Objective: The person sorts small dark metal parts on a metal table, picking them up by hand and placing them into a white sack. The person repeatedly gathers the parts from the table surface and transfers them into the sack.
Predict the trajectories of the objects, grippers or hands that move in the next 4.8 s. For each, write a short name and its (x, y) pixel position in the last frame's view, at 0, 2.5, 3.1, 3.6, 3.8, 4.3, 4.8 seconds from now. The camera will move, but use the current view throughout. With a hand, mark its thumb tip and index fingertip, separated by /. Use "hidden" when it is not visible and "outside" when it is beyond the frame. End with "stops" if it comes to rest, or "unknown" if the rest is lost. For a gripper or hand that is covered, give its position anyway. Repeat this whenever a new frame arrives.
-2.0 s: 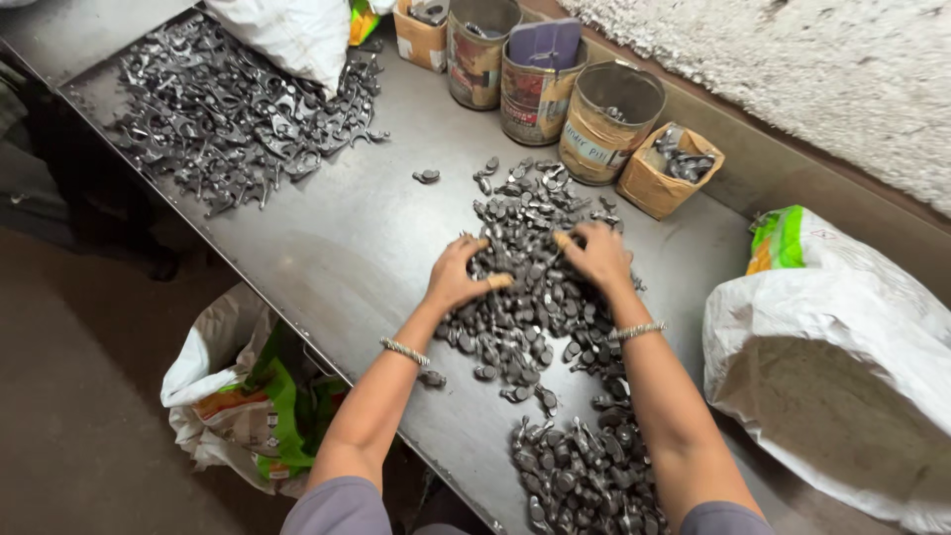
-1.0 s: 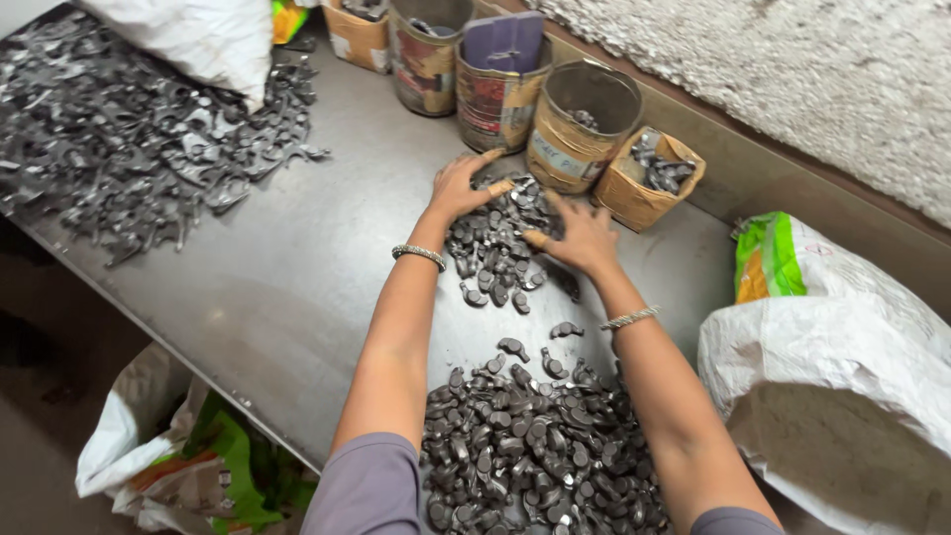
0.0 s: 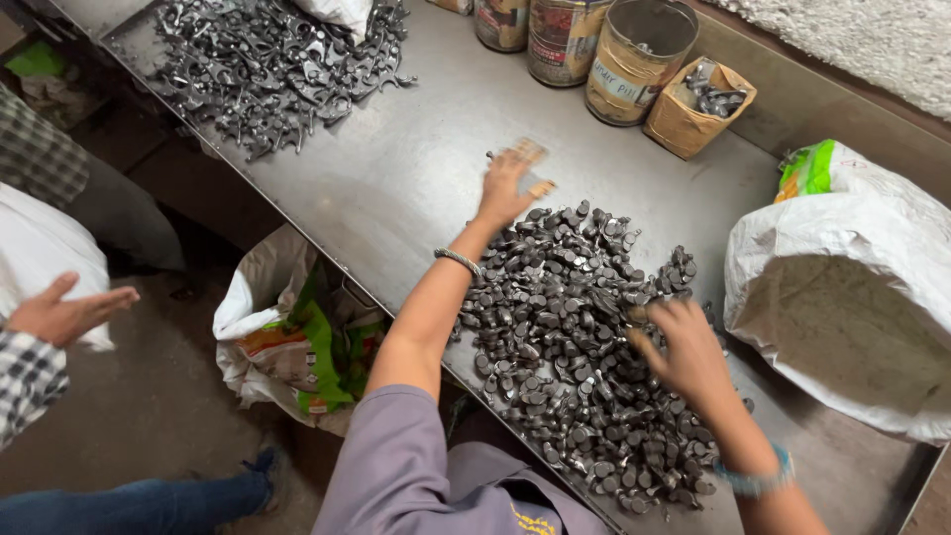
pile of small dark metal parts: (582, 349) (600, 268) (603, 285) (589, 286) (588, 279) (591, 253) (607, 251)
left hand: (562, 180)/(552, 138) (534, 298)/(519, 222) (502, 333)/(493, 250) (508, 392)/(531, 296) (504, 388)/(524, 309) (511, 338)/(528, 274) (524, 358)/(526, 294)
right hand: (633, 337)/(639, 320) (632, 389)/(653, 345) (598, 431)/(623, 375) (577, 434)/(565, 383) (566, 425)/(557, 379) (562, 361)/(560, 311) (620, 426)/(644, 387)

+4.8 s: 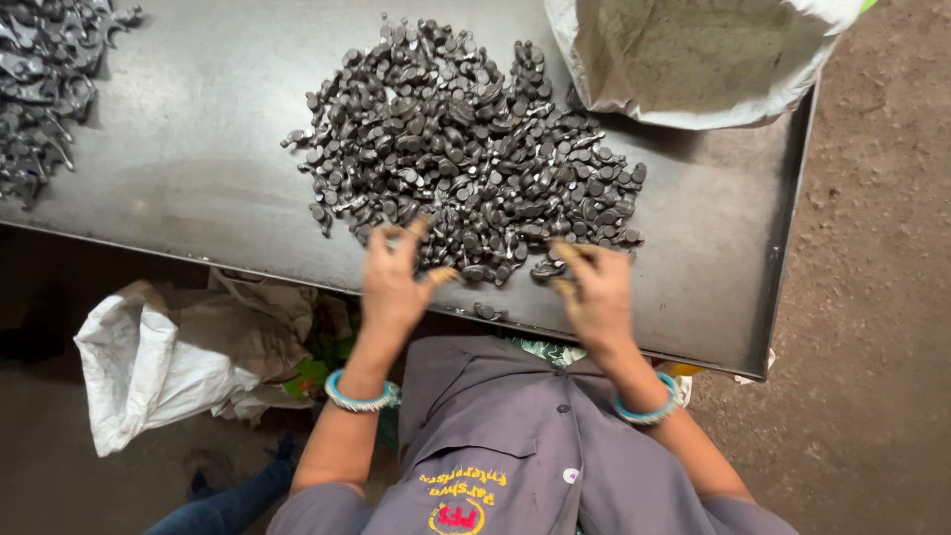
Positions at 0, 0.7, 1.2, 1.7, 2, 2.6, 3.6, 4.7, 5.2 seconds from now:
small dark metal part: (489, 312) (568, 293) (623, 280) (600, 268) (604, 270) (577, 293) hidden hidden hidden
handful of dark metal parts: hidden hidden hidden hidden hidden hidden hidden (566, 287) (539, 299)
left hand: (455, 276)/(425, 224) (528, 292)/(519, 284) (575, 272)/(558, 251) (583, 281)/(576, 266) (582, 275)/(577, 260) (570, 271)/(577, 271) (540, 286)/(541, 264) (565, 256)/(581, 277) (562, 299)/(559, 272)
right hand: (556, 284)/(557, 245) (577, 322)/(569, 295) (634, 276)/(644, 262) (616, 286)/(638, 260) (622, 279)/(627, 250) (595, 296)/(601, 285) (623, 283)/(635, 269) (623, 262)/(635, 231) (649, 265)/(659, 245)

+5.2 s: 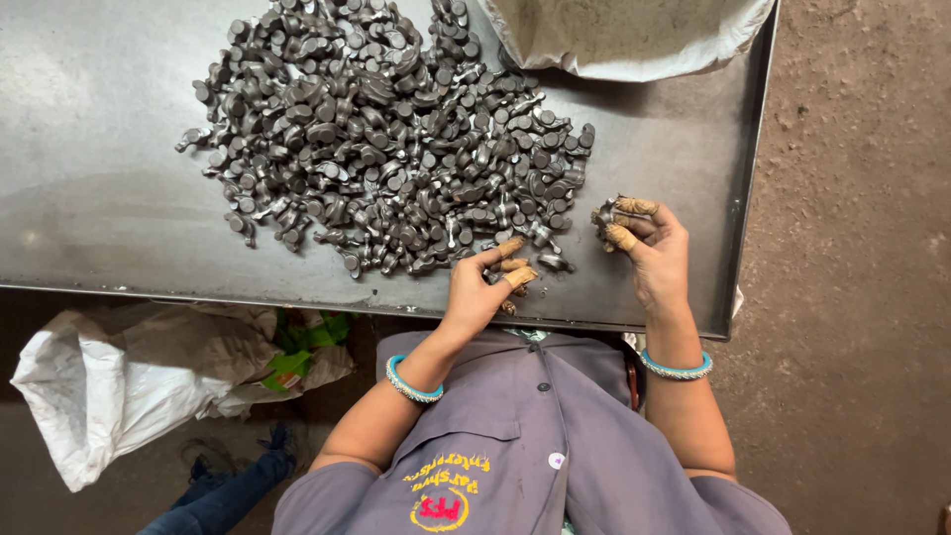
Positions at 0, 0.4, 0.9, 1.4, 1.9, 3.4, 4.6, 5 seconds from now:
handful of dark metal parts: (502, 276) (523, 267) (526, 278) (519, 295) (541, 280) outside stops
left hand: (527, 272)/(522, 243) (548, 266)/(539, 237) (527, 248)/(545, 248) (541, 277)/(544, 253) (560, 267)/(567, 250) (594, 181)/(591, 137) outside (477, 150)/(475, 125)
right hand: (612, 226)/(621, 203) (620, 232)/(612, 217) (570, 235)/(563, 212) (600, 243)/(609, 221) (643, 233)/(632, 225) (582, 235)/(590, 212) (569, 263)/(570, 251) (622, 237)/(625, 218)

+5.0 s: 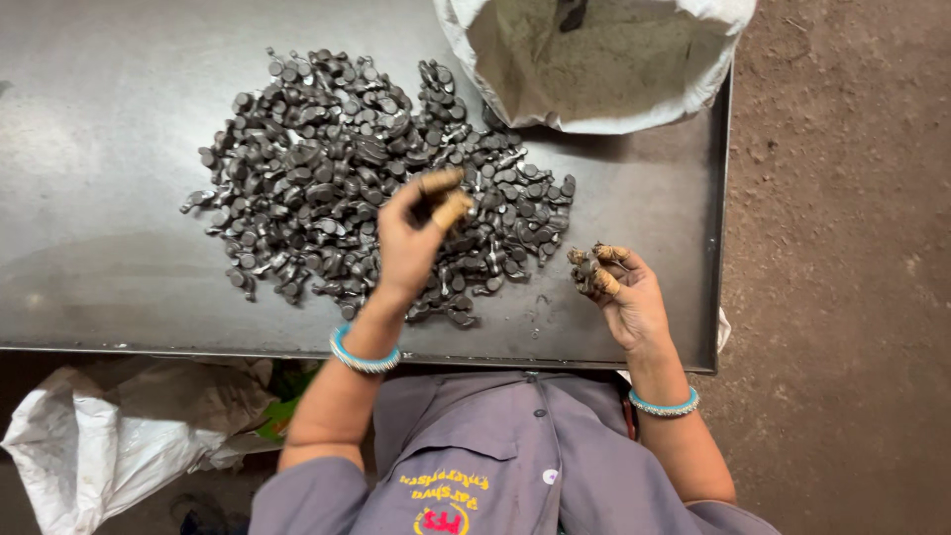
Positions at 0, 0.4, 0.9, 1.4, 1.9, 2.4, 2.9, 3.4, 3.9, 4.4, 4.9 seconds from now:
left hand: (460, 201)/(457, 178) (534, 281)/(541, 263) (517, 273)/(538, 270) (508, 239)/(555, 245) (542, 231)/(547, 206) (636, 287)/(643, 259) (559, 294)/(560, 283) (374, 100)/(378, 104) outside (553, 263)/(550, 233) (533, 275)/(537, 268)
right hand: (601, 272)/(603, 254) (612, 272)/(608, 252) (562, 253)/(564, 241) (586, 263)/(573, 240) (574, 298)/(580, 268) (648, 307)/(678, 293) (584, 293)/(581, 282) (548, 255)/(536, 222) (551, 254)/(547, 225) (572, 270)/(588, 240) (583, 278)/(583, 259)

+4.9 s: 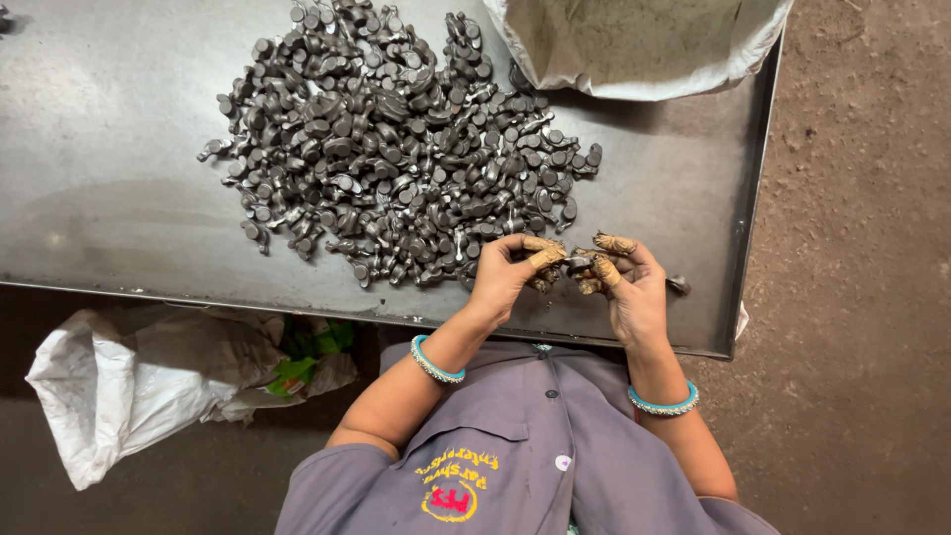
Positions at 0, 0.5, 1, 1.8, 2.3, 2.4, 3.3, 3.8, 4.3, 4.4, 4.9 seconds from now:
handful of dark metal parts: hidden hidden hidden hidden hidden hidden hidden (521, 237) (515, 266) (530, 267) (530, 270)
left hand: (551, 254)/(555, 247) (529, 244)/(541, 251) (537, 272)/(531, 239) (563, 282)/(558, 267) (552, 268)/(555, 272) (544, 258)/(556, 267) (501, 277)/(482, 240) (548, 240)/(537, 218) (543, 264)/(542, 233) (553, 268)/(553, 231) (552, 264)/(554, 253)
right hand: (601, 260)/(603, 241) (572, 232)/(586, 211) (585, 238)/(593, 212) (597, 281)/(607, 254) (594, 275)/(594, 259) (576, 283)/(580, 269) (518, 257)/(502, 228) (583, 264)/(593, 238) (585, 272)/(594, 252) (614, 266)/(610, 251) (624, 270)/(609, 255)

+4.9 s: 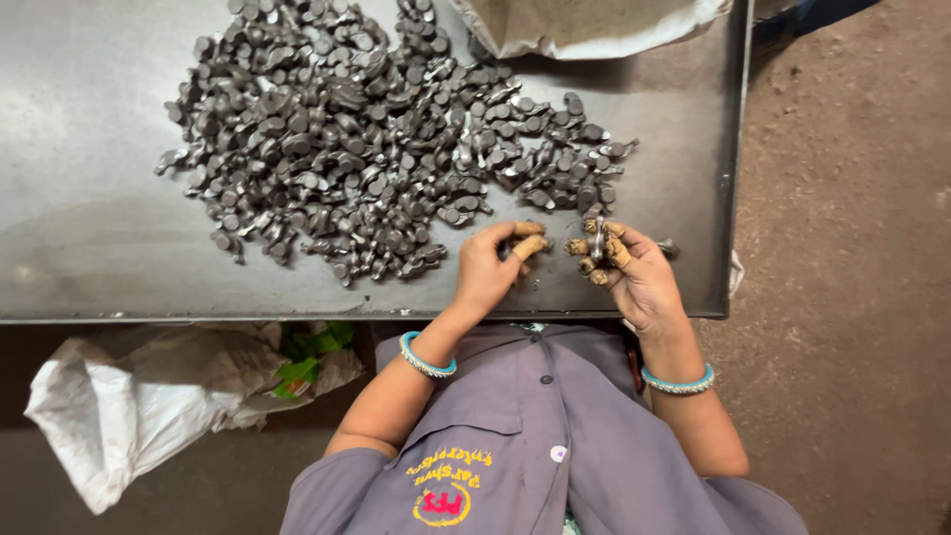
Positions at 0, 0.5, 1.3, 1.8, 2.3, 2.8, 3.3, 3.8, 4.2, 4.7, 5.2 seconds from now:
small dark metal part: hidden hidden (560, 247) (554, 246) (662, 230) (684, 202) stops
handful of dark metal parts: (513, 248) (477, 253) (530, 277) (526, 276) (518, 258) (515, 242) (523, 268) (537, 274) (516, 270) (521, 278) (524, 276)
left hand: (535, 240)/(535, 228) (478, 218)/(496, 217) (538, 244)/(551, 251) (530, 246)/(545, 253) (542, 248)/(541, 223) (551, 242)/(536, 200) (542, 253)/(544, 229) (528, 234)/(561, 245) (504, 229)/(539, 241) (517, 241)/(547, 247) (520, 236)/(551, 246)
right hand: (608, 239)/(591, 224) (546, 252)/(544, 221) (586, 235)/(574, 237) (575, 236)/(573, 241) (667, 230)/(675, 229) (570, 224)/(604, 204) (618, 234)/(605, 223) (584, 238)/(596, 223) (617, 208)/(634, 193) (621, 216)/(637, 199) (609, 224)/(626, 207)

